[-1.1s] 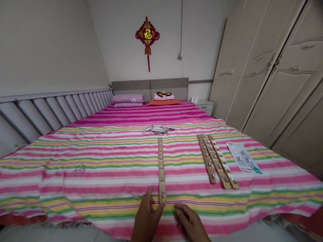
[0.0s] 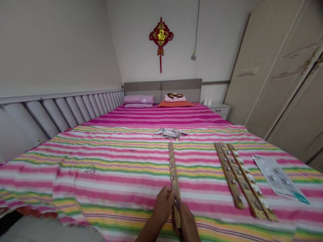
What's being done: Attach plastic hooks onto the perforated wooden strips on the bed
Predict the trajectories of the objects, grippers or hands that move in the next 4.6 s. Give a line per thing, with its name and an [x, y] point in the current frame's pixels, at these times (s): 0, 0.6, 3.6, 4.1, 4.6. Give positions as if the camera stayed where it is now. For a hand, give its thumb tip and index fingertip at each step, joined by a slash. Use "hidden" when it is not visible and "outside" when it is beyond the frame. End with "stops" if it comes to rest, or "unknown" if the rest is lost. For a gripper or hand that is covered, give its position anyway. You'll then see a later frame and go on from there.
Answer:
perforated wooden strip: [167, 175] [158, 168] hidden hidden [158, 170]
left hand: [175, 190]/[172, 195] [138, 160]/[139, 163] [133, 139]/[136, 140] [148, 159]/[149, 155] [149, 166]/[149, 165]

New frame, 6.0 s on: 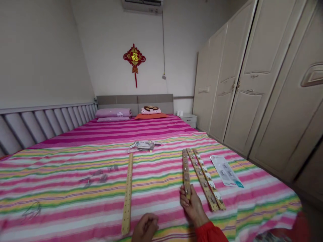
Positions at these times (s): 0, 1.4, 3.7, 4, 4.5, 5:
shorter perforated wooden strip: [186, 175] [123, 172] [138, 187] [137, 187] [136, 185] [136, 185]
right hand: [188, 180]/[183, 187] [124, 191]/[125, 194] [142, 194]/[137, 212] [141, 197]/[136, 213] [145, 195]/[146, 203] [213, 203]/[215, 206]

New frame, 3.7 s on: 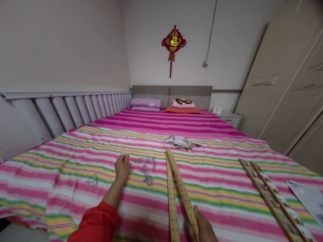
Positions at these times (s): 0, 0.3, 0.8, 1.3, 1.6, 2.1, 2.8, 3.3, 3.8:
perforated wooden strip: [267, 198] [267, 198] [267, 198] [276, 208] [269, 218] [265, 222] [208, 187] [176, 175] [167, 165]
left hand: [129, 155]/[129, 159] [123, 160]/[124, 165] [133, 167]/[134, 165] [179, 208]/[177, 202] outside outside [212, 204]/[211, 209] [155, 165]/[158, 170] [162, 155]/[165, 160]
right hand: [194, 205]/[187, 223] [192, 208]/[185, 223] [199, 209]/[198, 217] outside outside outside [223, 228]/[205, 217] [184, 193]/[181, 208] [176, 198]/[169, 199]

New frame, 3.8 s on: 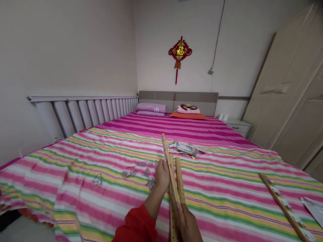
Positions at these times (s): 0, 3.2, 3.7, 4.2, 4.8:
perforated wooden strip: [170, 169] [194, 197] stops
perforated wooden strip: [285, 208] [285, 208] [297, 227] [239, 204] [177, 172]
white plastic hook: outside outside outside [240, 239] [176, 198]
right hand: [177, 203]/[170, 204] outside outside outside [187, 199]/[178, 198]

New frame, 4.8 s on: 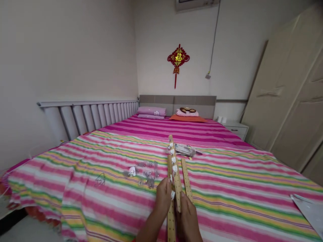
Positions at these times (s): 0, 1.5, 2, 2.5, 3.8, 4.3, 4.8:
perforated wooden strip: [171, 208] [171, 208] [171, 208] [171, 208] [173, 195] stops
perforated wooden strip: [187, 185] [187, 185] [187, 185] [187, 185] [186, 201] stops
perforated wooden strip: [175, 171] [169, 174] [183, 182] [201, 192] [192, 200] stops
white plastic hook: [173, 195] [164, 201] stops
left hand: [170, 179]/[173, 187] [158, 153]/[161, 157] [155, 149]/[158, 155] [158, 158]/[159, 158] [170, 229]/[169, 214] outside outside
right hand: [181, 193]/[175, 194] [177, 209]/[176, 202] unknown

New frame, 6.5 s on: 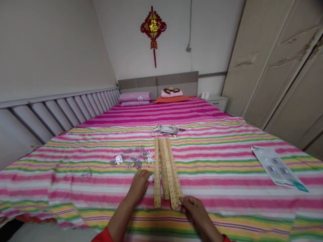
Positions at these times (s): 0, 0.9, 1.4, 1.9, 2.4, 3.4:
white plastic hook: [151, 178] [164, 187] [181, 198] [180, 202] [181, 201] [182, 198]
left hand: [147, 180]/[153, 174] [164, 188]/[163, 185] [180, 197]/[177, 195] [181, 199]/[179, 198] [180, 191]/[180, 188] [178, 207]/[180, 195]
right hand: [180, 195]/[185, 208] [182, 200]/[180, 196] [182, 197]/[181, 195] [182, 198]/[178, 189] [184, 199]/[185, 202] [183, 195]/[186, 200]

